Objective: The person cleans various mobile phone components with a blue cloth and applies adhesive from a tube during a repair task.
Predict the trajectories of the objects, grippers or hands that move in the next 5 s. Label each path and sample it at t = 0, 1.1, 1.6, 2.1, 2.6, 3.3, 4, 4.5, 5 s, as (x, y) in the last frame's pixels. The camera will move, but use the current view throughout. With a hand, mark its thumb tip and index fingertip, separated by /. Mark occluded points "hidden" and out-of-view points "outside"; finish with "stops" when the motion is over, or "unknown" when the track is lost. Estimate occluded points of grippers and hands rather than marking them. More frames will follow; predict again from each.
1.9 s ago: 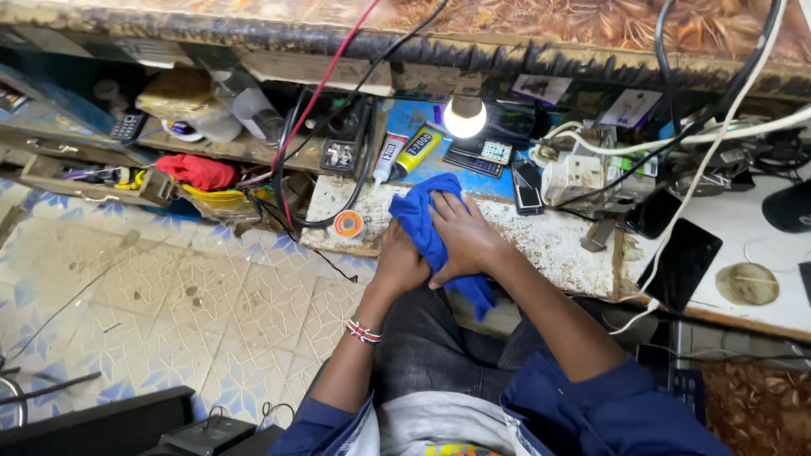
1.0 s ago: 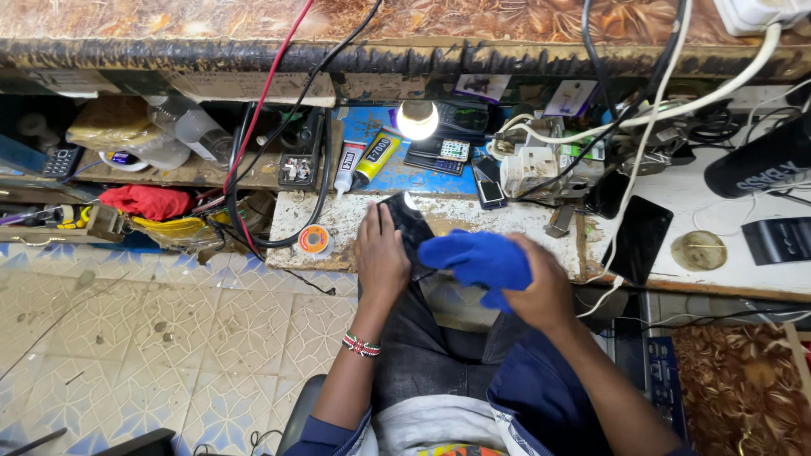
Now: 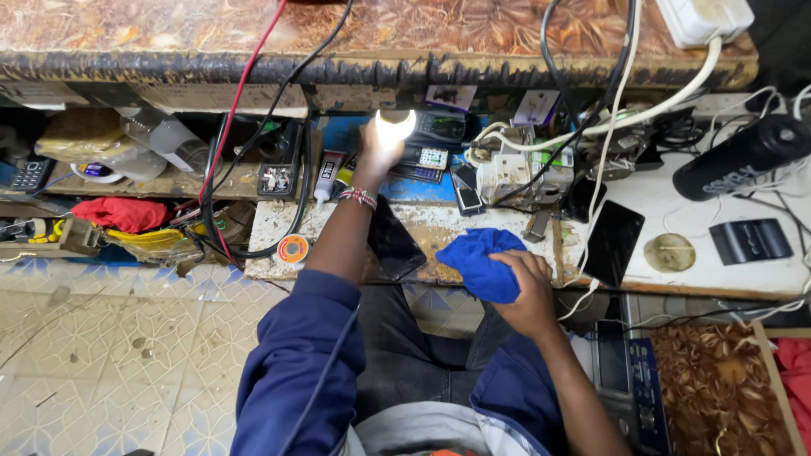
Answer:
blue cloth: (483, 261) (473, 270) (466, 268) (467, 266) (469, 255) stops
black smartphone: (394, 242) (394, 242) (394, 242) (394, 242) (394, 242) (384, 219) (462, 221) (404, 150) (444, 126)
black keypad phone stacked on a grey smartphone: (436, 127) (428, 135) (379, 195) (345, 243) (348, 241) (340, 253) (374, 257) (377, 253) (378, 251)
left hand: (402, 123)/(397, 120) (408, 156)/(383, 164) (340, 203)/(338, 215) (301, 249)/(312, 245) (302, 254)/(313, 251) (298, 264)/(311, 260) (332, 267)/(344, 262) (340, 262)/(350, 256) (340, 262)/(347, 255)
right hand: (485, 291)/(491, 254) (490, 294)/(494, 257) (489, 291)/(494, 255) (484, 294)/(493, 252) (466, 281)/(505, 225) (397, 261)/(409, 216) (482, 214)/(476, 225) (409, 157)/(415, 162) (427, 134)/(431, 141)

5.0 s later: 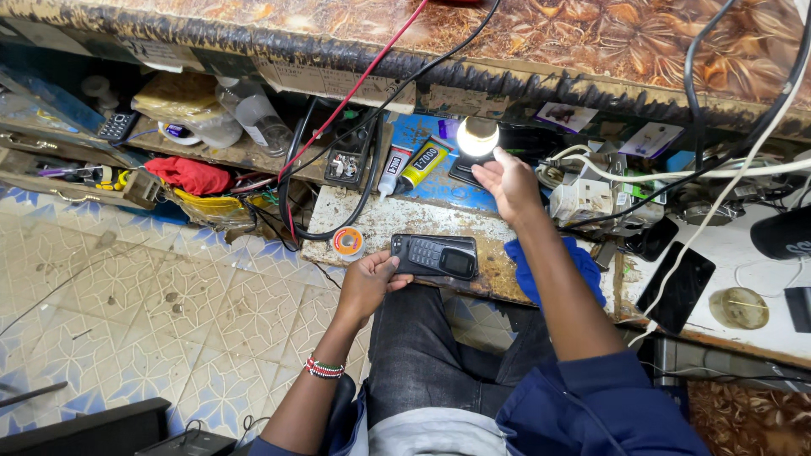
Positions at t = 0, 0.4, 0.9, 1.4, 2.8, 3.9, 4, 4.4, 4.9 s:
blue cloth: (570, 269) (570, 269) (570, 269) (564, 273) (585, 276) (563, 306) (557, 299) (566, 301) (566, 294)
black keypad phone stacked on a grey smartphone: (435, 256) (435, 256) (439, 257) (457, 263) stops
phone with exposed white keypad: (493, 169) (493, 169) (493, 169) (493, 169) (468, 199) (462, 266) (423, 246) (402, 228) (400, 231)
phone with dark blue keypad: (466, 176) (466, 176) (466, 176) (466, 176) (466, 221) (459, 223) stops
left hand: (395, 260)/(401, 254) (398, 259)/(402, 254) (403, 259)/(398, 247) (478, 198)/(489, 170) (469, 218)/(468, 189) (452, 249)/(460, 256) (444, 243)/(422, 230) (414, 233)/(383, 205) (429, 230)/(389, 205)
right hand: (500, 147)/(500, 154) (469, 192)/(468, 178) (447, 282)/(456, 235) (531, 287)/(545, 262) (526, 297)/(546, 265) (568, 288)/(576, 271) (559, 294)/(564, 277) stops

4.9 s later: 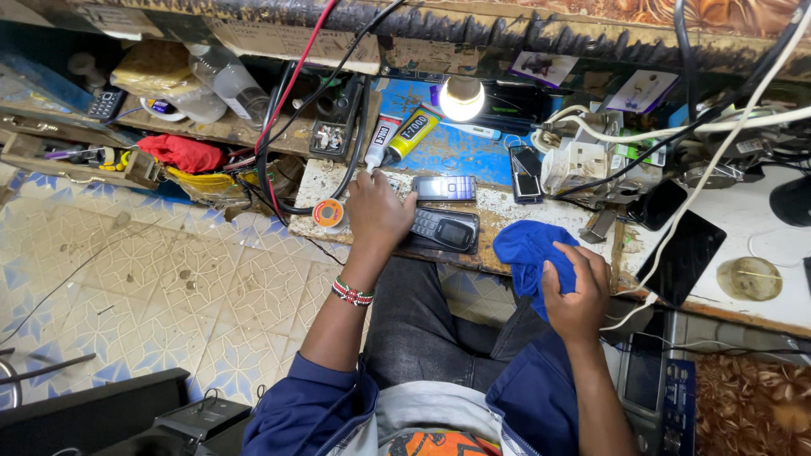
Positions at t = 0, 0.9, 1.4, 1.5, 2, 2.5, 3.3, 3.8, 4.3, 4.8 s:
blue cloth: (532, 257) (521, 270) (519, 280) (531, 288) (502, 298) (567, 261) stops
phone with dark blue keypad: (444, 189) (494, 240) (512, 298) (516, 299) (478, 270) (410, 228) (390, 207) (377, 195) stops
left hand: (414, 198)/(373, 173) (498, 241)/(509, 235) (533, 305)/(531, 308) (536, 303)/(514, 318) (467, 252)/(493, 260) (438, 225)/(404, 208) (423, 187)/(395, 155) (477, 165)/(474, 162) (520, 207)/(508, 199) (519, 330)/(511, 323)
right hand: (550, 261)/(558, 243) (500, 294)/(526, 248) (553, 255)/(556, 243) (565, 255)/(560, 251) (497, 298)/(525, 264) (546, 267)/(574, 241) stops

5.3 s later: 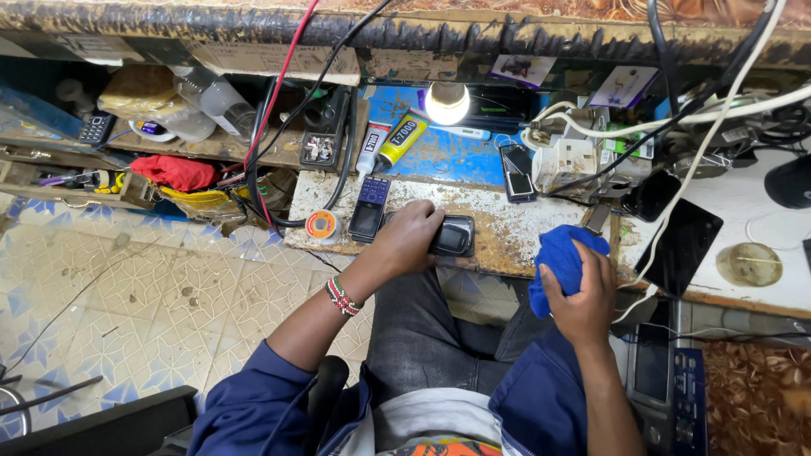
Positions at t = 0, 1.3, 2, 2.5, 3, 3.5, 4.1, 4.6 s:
blue cloth: (565, 261) (537, 270) (452, 180) (473, 279) (454, 189) (497, 259) (457, 234) (447, 198)
black keypad phone stacked on a grey smartphone: (441, 236) (427, 241) (355, 247) (368, 240) (355, 245) (375, 239) (370, 235) (366, 239)
left hand: (432, 264)/(442, 216) (429, 275)/(426, 217) (364, 279)/(351, 218) (374, 273)/(361, 214) (367, 275)/(352, 216) (379, 271)/(366, 213) (377, 268)/(361, 212) (374, 269)/(356, 214)
right hand: (544, 267)/(575, 239) (531, 281)/(542, 248) (420, 204)/(422, 170) (480, 276)/(466, 259) (439, 216)/(419, 202) (502, 233)/(482, 213) (446, 251)/(441, 224) (441, 191)/(432, 160)

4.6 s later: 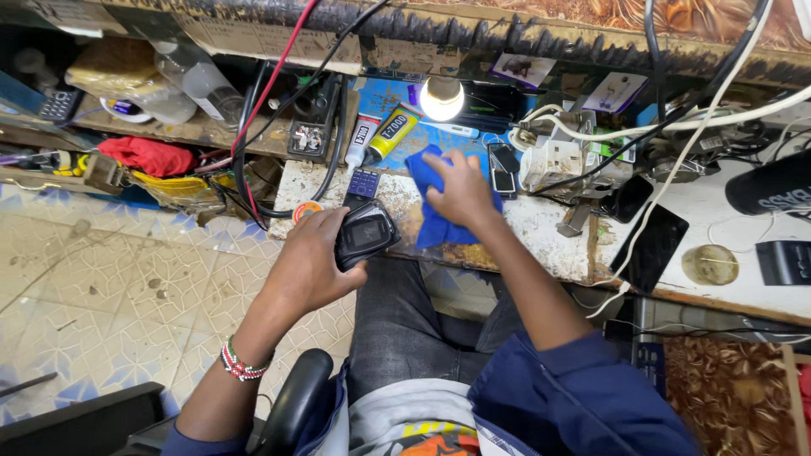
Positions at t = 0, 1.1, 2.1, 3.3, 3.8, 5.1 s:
blue cloth: (438, 196) (442, 212) (464, 216) (528, 249) (525, 247) (524, 237)
black keypad phone stacked on a grey smartphone: (361, 234) (368, 240) (392, 222) (443, 201) (424, 218) (424, 218)
left hand: (367, 265)/(349, 209) (368, 273)/(352, 214) (391, 253)/(371, 194) (447, 228)/(430, 179) (496, 206)/(482, 178) (486, 196)/(480, 170)
right hand: (432, 189)/(425, 158) (425, 222)/(420, 188) (426, 237)/(424, 200) (515, 276)/(513, 248) (492, 264)/(506, 227) (518, 244)/(529, 208)

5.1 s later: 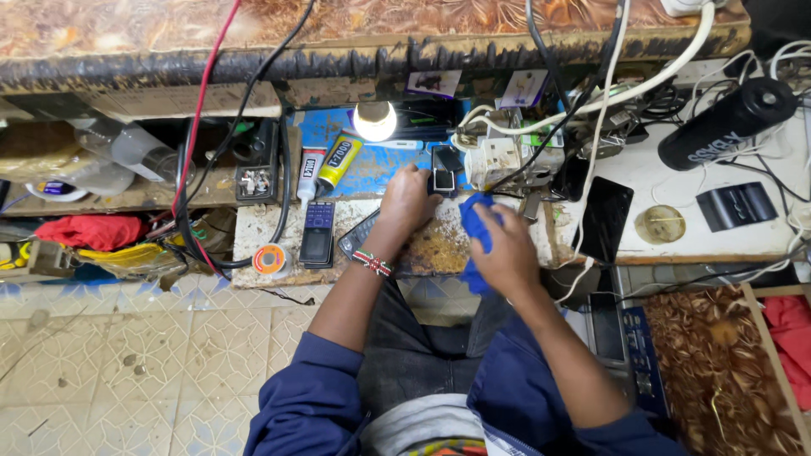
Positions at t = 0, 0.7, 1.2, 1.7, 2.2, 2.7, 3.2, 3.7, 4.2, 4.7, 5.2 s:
blue cloth: (479, 234) (482, 244) (481, 247) (490, 251) (490, 249) (485, 240) (489, 319) (460, 239) (454, 283) (462, 227) (451, 303)
left hand: (438, 202)/(427, 178) (429, 196)/(425, 164) (429, 197)/(425, 166) (434, 226)/(457, 202) (439, 225)/(456, 215) (458, 323)/(469, 302) (441, 379)/(441, 354) (435, 369)/(437, 350) stops
right hand: (475, 242)/(477, 206) (451, 238)/(451, 199) (457, 246)/(454, 214) (477, 252)/(476, 215) (477, 250)/(477, 215) (487, 239)/(502, 216) (491, 311)/(469, 296) (438, 234)/(428, 204) (451, 277)/(440, 259) (445, 253)/(447, 216) (455, 312)/(428, 305)

